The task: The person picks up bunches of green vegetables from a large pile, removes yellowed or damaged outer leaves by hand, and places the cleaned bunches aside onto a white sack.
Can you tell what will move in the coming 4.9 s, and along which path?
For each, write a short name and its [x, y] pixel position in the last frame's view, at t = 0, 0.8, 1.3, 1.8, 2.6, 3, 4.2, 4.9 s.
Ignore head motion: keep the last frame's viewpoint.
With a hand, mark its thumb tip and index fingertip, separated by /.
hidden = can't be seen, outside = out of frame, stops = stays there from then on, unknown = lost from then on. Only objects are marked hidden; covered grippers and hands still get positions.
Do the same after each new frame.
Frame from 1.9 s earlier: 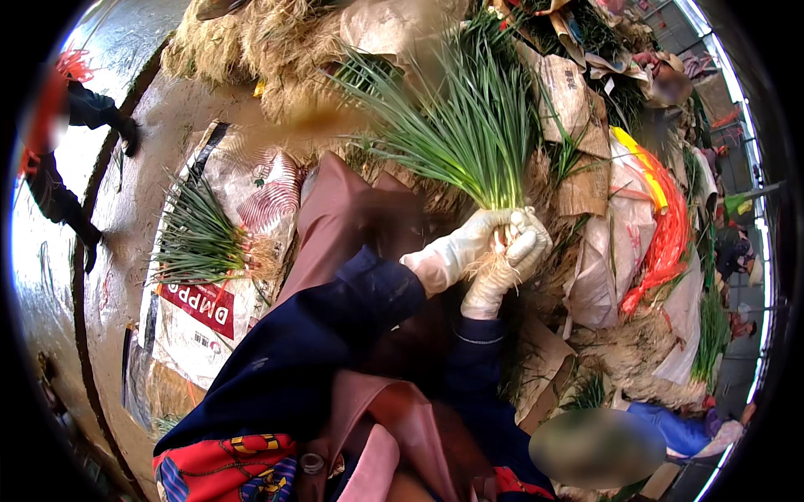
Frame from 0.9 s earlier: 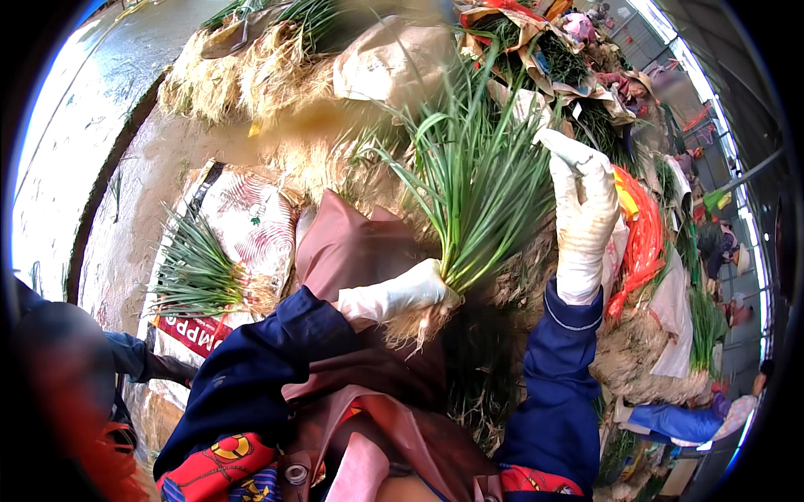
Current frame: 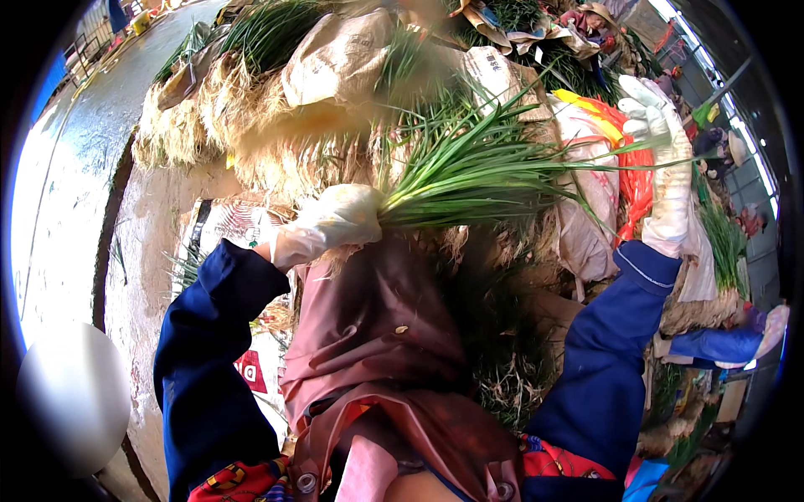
large bunch of green onions: [450, 183] [427, 200] [400, 235] [384, 249] [352, 276] [345, 269] [337, 290] [337, 295]
left hand: [370, 228]/[375, 214] [362, 237]/[365, 225] [325, 239]/[330, 228] [320, 250]/[321, 233] [264, 265]/[281, 240] [267, 265]/[280, 240] [263, 266]/[280, 240] [246, 278]/[260, 251]
right hand: [656, 107]/[635, 88] [472, 197]/[478, 192] [595, 232]/[597, 213] [449, 207]/[435, 218] [516, 300]/[528, 296] [417, 250]/[419, 230] [356, 217]/[349, 214] [500, 174]/[480, 183]

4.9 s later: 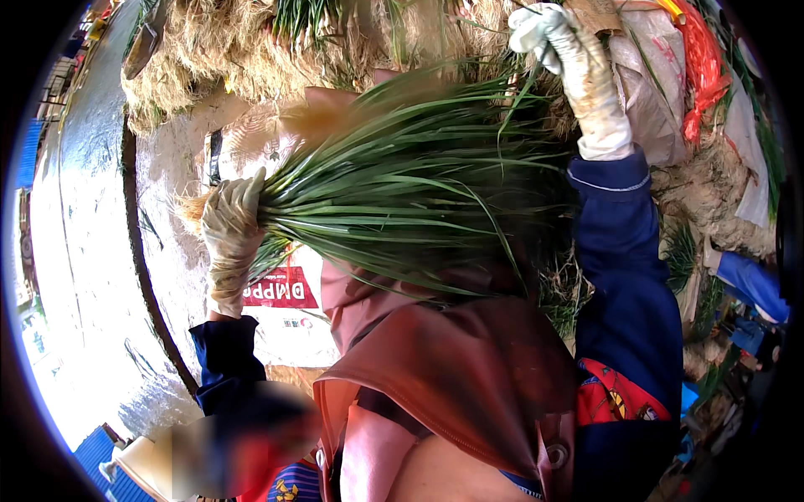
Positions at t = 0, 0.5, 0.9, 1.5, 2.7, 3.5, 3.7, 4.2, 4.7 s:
large bunch of green onions: [364, 195] [363, 198] [366, 190] [171, 256] [240, 228] stops
left hand: [256, 202]/[261, 168] [255, 204]/[260, 169] [258, 207]/[263, 174] [217, 260]/[214, 252] [354, 255]/[350, 252] [287, 56]/[276, 35] [384, 11]/[357, 3] [472, 0]/outside outside
right hand: [554, 19]/[526, 32] [497, 208]/[505, 173] [475, 186]/[482, 174] [556, 90]/[544, 88] [514, 123]/[513, 130] outside [445, 4]/outside outside outside

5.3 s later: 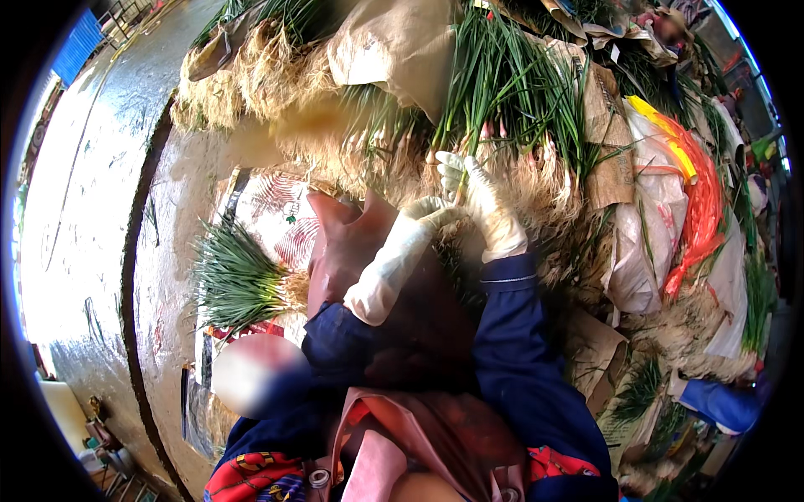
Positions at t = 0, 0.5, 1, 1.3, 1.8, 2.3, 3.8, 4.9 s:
small bunch of green onions: [470, 157] [466, 189] [368, 131] [395, 127] [428, 137] [437, 174] [416, 174] [422, 164]
single green onion: hidden hidden [474, 159] [552, 243] hidden hidden hidden hidden
left hand: [456, 206]/[457, 209] [439, 234]/[467, 235] [370, 172]/[399, 165] [441, 146]/[440, 140] [466, 164]/[456, 168] [452, 197]/[468, 191] [436, 198]/[443, 213] [436, 195]/[441, 196]
right hand: [474, 154]/[448, 158] [532, 189]/[532, 203] [467, 167]/[462, 178] [544, 266]/[531, 276] [507, 209]/[501, 202] [473, 163]/[479, 168] [447, 179]/[458, 185] [457, 178]/[464, 181]

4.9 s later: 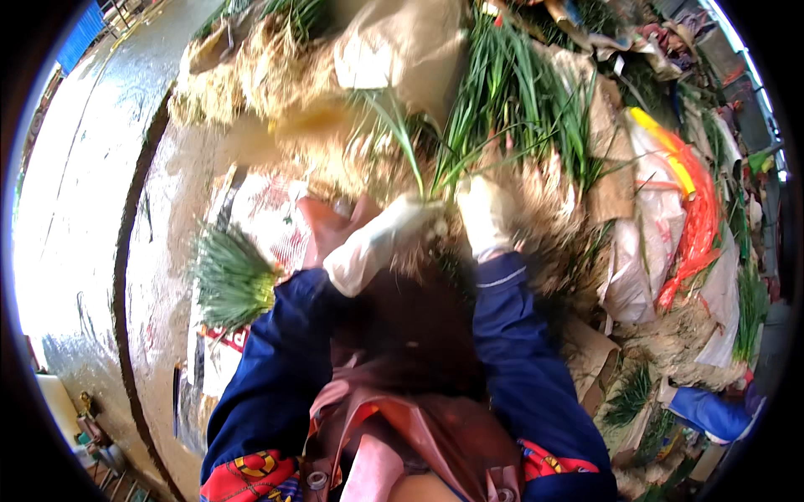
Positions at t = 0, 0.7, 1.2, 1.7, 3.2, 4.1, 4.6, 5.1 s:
small bunch of green onions: [427, 173] [373, 144] [394, 158] [393, 154] [419, 161] [412, 163] [415, 162] [406, 162]
left hand: [440, 205]/[445, 206] [402, 163]/[412, 159] [422, 185]/[440, 188] [413, 204]/[427, 176] [458, 186]/[453, 195] [458, 184]/[460, 190] [442, 182]/[450, 186] [428, 182]/[443, 177]
right hand: [460, 187]/[467, 190] [438, 155]/[447, 160] [436, 163]/[440, 170] [603, 257]/[615, 260] [457, 154]/[465, 164] [474, 167]/[481, 161] [474, 153]/[466, 154] [513, 201]/[513, 201]

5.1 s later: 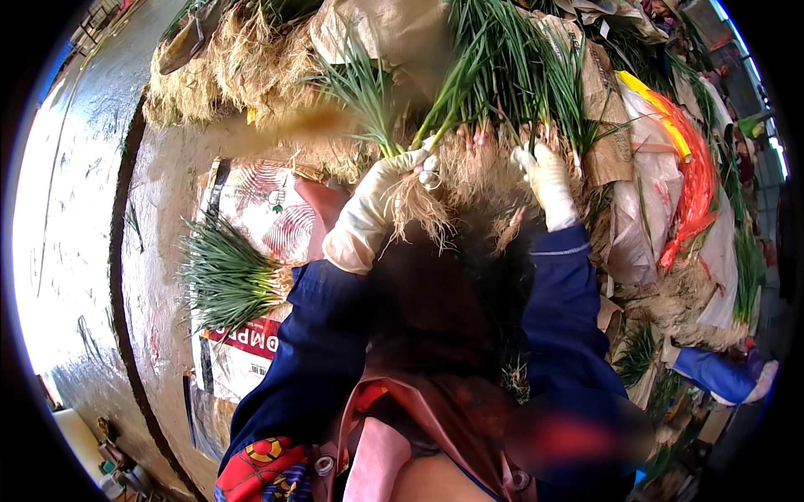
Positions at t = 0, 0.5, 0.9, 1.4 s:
small bunch of green onions: [397, 136] [392, 131] [410, 140] [390, 120]
left hand: [422, 154]/[436, 148] [425, 142]/[431, 143] [440, 166]/[447, 167] [405, 140]/[423, 135]
right hand: [508, 167]/[508, 167] [452, 164]/[467, 165] [458, 138]/[451, 148] [484, 184]/[495, 185]

